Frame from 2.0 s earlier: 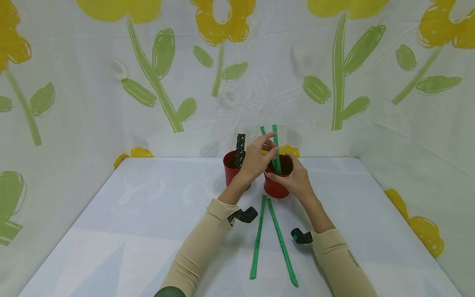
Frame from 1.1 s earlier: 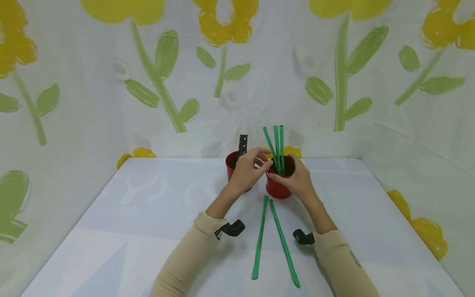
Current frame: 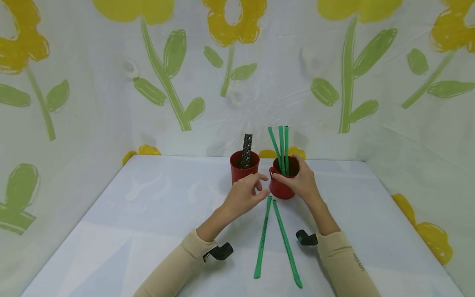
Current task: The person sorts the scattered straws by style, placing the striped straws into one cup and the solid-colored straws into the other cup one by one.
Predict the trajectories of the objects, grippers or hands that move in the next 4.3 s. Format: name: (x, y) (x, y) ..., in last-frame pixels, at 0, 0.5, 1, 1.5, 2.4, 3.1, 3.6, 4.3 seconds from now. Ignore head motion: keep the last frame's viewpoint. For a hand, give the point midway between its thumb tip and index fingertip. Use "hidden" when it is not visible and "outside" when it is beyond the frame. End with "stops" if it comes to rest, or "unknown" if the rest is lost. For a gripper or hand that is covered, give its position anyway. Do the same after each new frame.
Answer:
green wrapped straw: (263, 237) (263, 237) (263, 237) (257, 236) (248, 233) (247, 234) (248, 234) (251, 223)
left hand: (267, 187) (269, 202) (271, 213) (266, 217) (260, 219) stops

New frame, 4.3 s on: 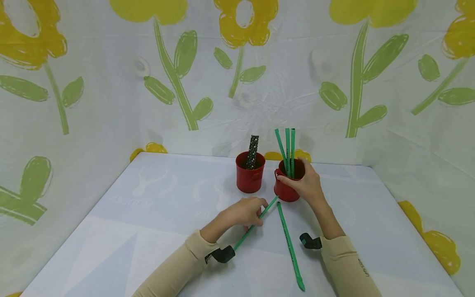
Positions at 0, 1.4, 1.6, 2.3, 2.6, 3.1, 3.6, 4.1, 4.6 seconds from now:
green wrapped straw: (255, 224) (256, 210) (257, 207) (261, 197) (262, 193) (265, 185) (275, 164) (279, 140) (283, 139)
left hand: (264, 218) (263, 204) (264, 201) (266, 191) (267, 187) (269, 179) (277, 158) (279, 136) (283, 133)

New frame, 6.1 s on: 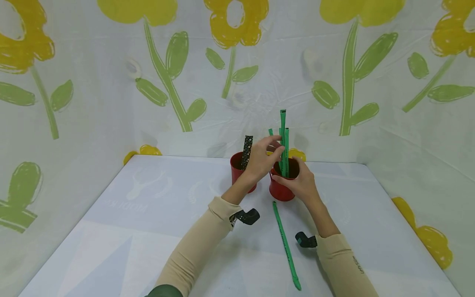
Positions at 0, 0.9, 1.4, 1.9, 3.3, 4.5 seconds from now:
left hand: (282, 142) (282, 147) (281, 155) (278, 172) (281, 214) (283, 223)

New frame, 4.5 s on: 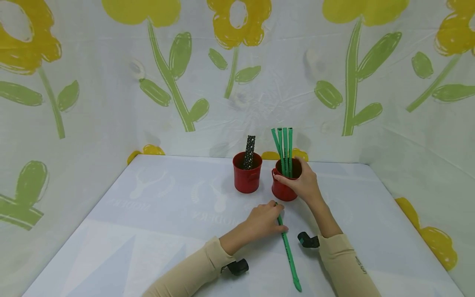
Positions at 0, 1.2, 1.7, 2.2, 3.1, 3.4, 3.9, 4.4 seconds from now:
green wrapped straw: (287, 245) (266, 243) (265, 241) (262, 241) (260, 236) (262, 232) (267, 220) (270, 198)
left hand: (285, 222) (281, 223) (279, 222) (279, 219) (277, 222) (278, 217) (277, 202) (273, 180)

